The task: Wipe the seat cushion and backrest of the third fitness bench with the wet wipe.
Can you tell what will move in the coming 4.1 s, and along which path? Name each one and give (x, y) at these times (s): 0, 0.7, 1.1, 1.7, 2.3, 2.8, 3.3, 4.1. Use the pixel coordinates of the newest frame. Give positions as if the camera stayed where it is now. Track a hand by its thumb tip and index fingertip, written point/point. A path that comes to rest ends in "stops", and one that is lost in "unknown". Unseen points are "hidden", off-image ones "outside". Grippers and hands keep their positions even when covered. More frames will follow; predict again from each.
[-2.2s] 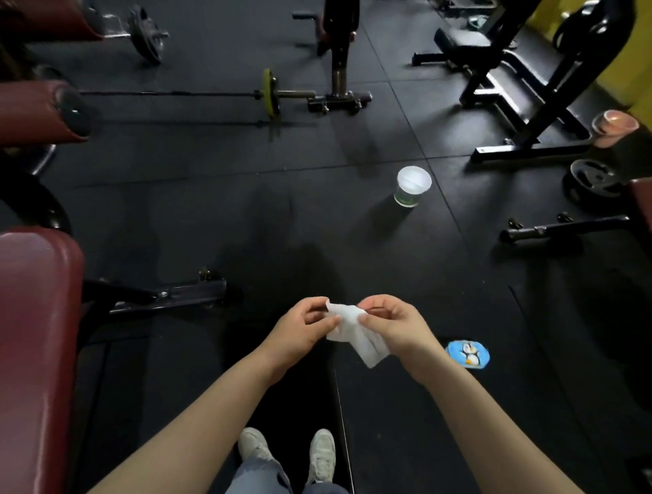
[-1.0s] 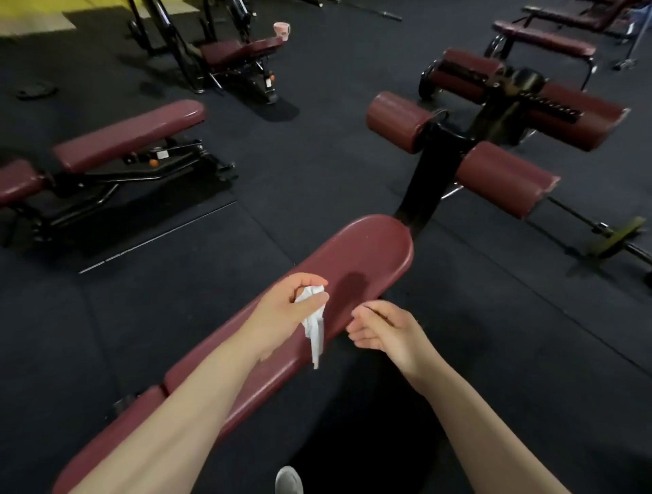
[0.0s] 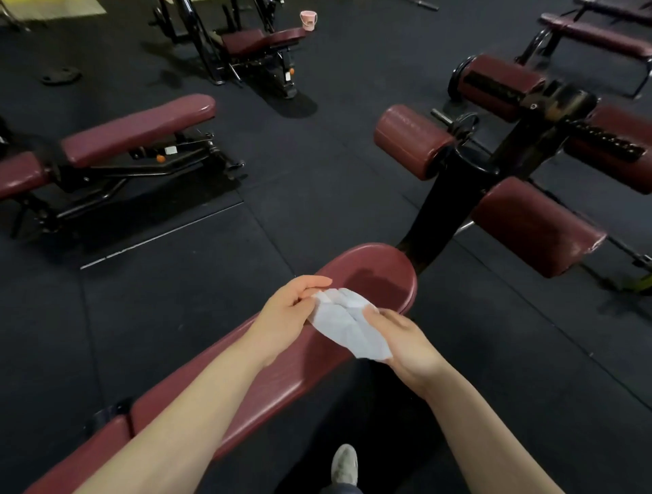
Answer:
white wet wipe: (349, 323) (386, 288) (381, 288) (373, 278) (377, 283) (363, 266) (370, 291) (389, 247)
left hand: (312, 298)/(332, 282) (371, 280)/(375, 283) (334, 252)/(339, 264) (344, 271)/(353, 280) (337, 266)/(341, 270) (362, 259)/(364, 265) (351, 276)/(362, 283) (290, 336)/(292, 330)
right hand: (364, 312)/(354, 317) (384, 289)/(384, 304) (385, 283)/(378, 285) (390, 275)/(402, 283) (412, 266)/(406, 270) (369, 290)/(359, 286) (374, 288)/(378, 298) (394, 256)/(393, 239)

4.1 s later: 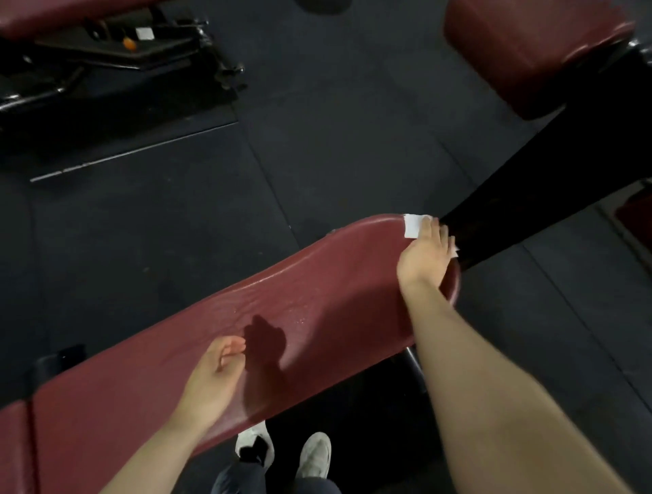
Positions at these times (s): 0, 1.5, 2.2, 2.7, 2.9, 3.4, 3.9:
white wet wipe: (421, 228) (271, 344) (345, 347) (439, 299) (324, 369) (351, 326) (445, 272)
left hand: (240, 354)/(246, 343) (253, 347)/(264, 332) (259, 358)/(265, 335) (264, 368)/(266, 341) (266, 364)/(267, 335) (279, 372)/(282, 341) (281, 378)/(292, 348)
right hand: (426, 245)/(429, 217) (274, 359)/(267, 331) (368, 372)/(348, 352) (422, 324)/(409, 304) (348, 402)/(321, 377) (364, 344)/(354, 330) (477, 302)/(455, 279)

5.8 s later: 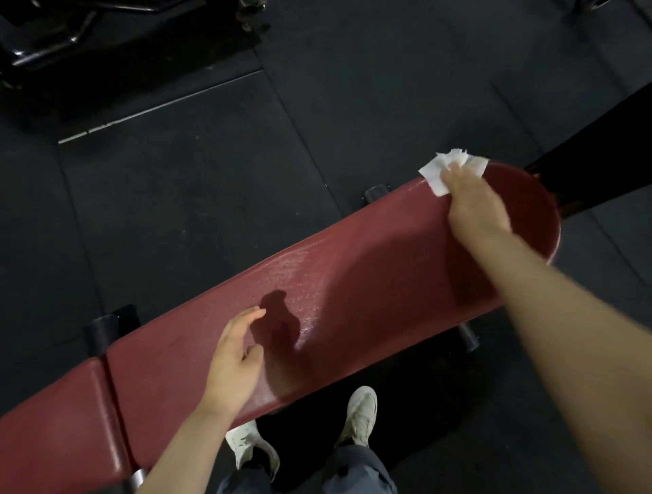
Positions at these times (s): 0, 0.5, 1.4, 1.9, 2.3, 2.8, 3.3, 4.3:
white wet wipe: (448, 169) (448, 255) (499, 251) (388, 192) (265, 306) (347, 410) (298, 245) (376, 296)
left hand: (248, 350)/(266, 310) (276, 340)/(296, 304) (320, 324)/(338, 289) (224, 320)/(237, 282) (211, 318)/(225, 279) (244, 348)/(245, 317) (287, 418)/(278, 382) (323, 377)/(307, 345)
right hand: (452, 203)/(437, 183) (471, 276)/(453, 261) (501, 280)/(494, 255) (396, 216)/(387, 191) (283, 314)/(263, 304) (361, 406)/(342, 415) (326, 242)/(300, 239) (405, 298)/(383, 302)

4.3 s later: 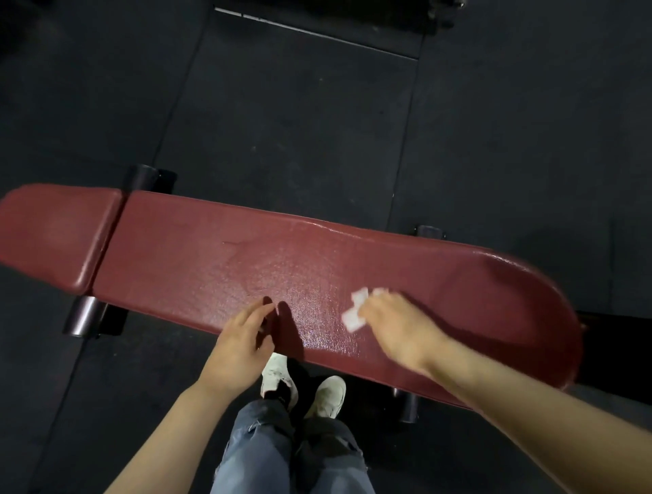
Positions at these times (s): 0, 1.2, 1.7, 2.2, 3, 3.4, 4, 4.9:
white wet wipe: (357, 310) (430, 364) (452, 274) (493, 247) (552, 302) (559, 361) (570, 357) (461, 404)
left hand: (266, 337)/(273, 304) (303, 369)/(303, 327) (307, 369)/(309, 330) (324, 352)/(327, 315) (342, 348)/(346, 314) (362, 352)/(367, 317) (370, 360)/(376, 327) (340, 390)/(345, 356)
right hand: (379, 330)/(357, 319) (452, 391)/(438, 377) (467, 285)/(471, 265) (505, 252)/(508, 240) (578, 319)/(571, 303) (578, 368)/(570, 353) (590, 374)/(578, 363) (457, 424)/(455, 412)

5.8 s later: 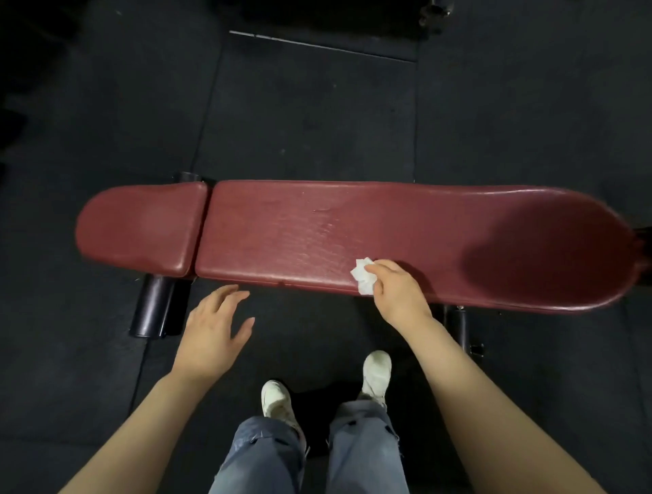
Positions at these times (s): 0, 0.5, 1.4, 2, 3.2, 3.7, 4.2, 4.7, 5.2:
white wet wipe: (365, 276) (334, 263) (318, 240) (267, 180) (270, 211) (245, 206) (353, 247) (210, 250) (243, 258)
left hand: (249, 324)/(243, 298) (252, 299)/(247, 275) (276, 259)/(272, 242) (206, 257)/(211, 242) (176, 256)/(183, 232) (178, 254)/(188, 230) (176, 274)/(186, 244) (163, 288)/(173, 258) (175, 293)/(182, 263)
right hand: (380, 281)/(367, 267) (359, 284)/(321, 276) (333, 253)/(309, 245) (267, 193)/(264, 172) (276, 223)/(261, 208) (240, 224)/(247, 212) (350, 265)/(351, 242) (217, 260)/(204, 243) (251, 282)/(241, 252)

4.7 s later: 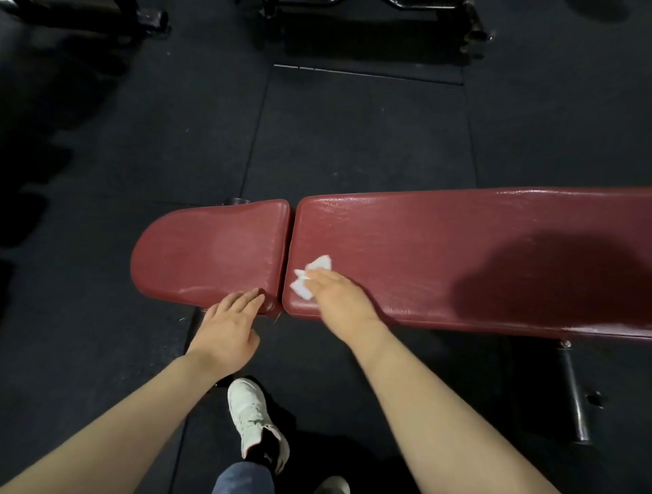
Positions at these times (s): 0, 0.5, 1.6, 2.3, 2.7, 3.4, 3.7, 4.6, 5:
white wet wipe: (311, 277) (355, 287) (287, 307) (312, 297) (339, 196) (392, 195) (412, 320) (499, 189) (495, 299)
left hand: (251, 328)/(260, 289) (266, 335)/(271, 295) (260, 327)/(265, 289) (259, 315)/(265, 278) (276, 303)/(281, 268) (292, 292)/(298, 257) (296, 287)/(303, 252) (341, 277)/(349, 242) (345, 274)/(353, 239)
right hand: (321, 291)/(303, 269) (369, 319)/(352, 280) (302, 331)/(282, 323) (334, 301)/(310, 304) (342, 196)/(339, 191) (403, 209)/(387, 196) (440, 334)/(416, 335) (504, 199)/(484, 198) (525, 320)/(493, 311)

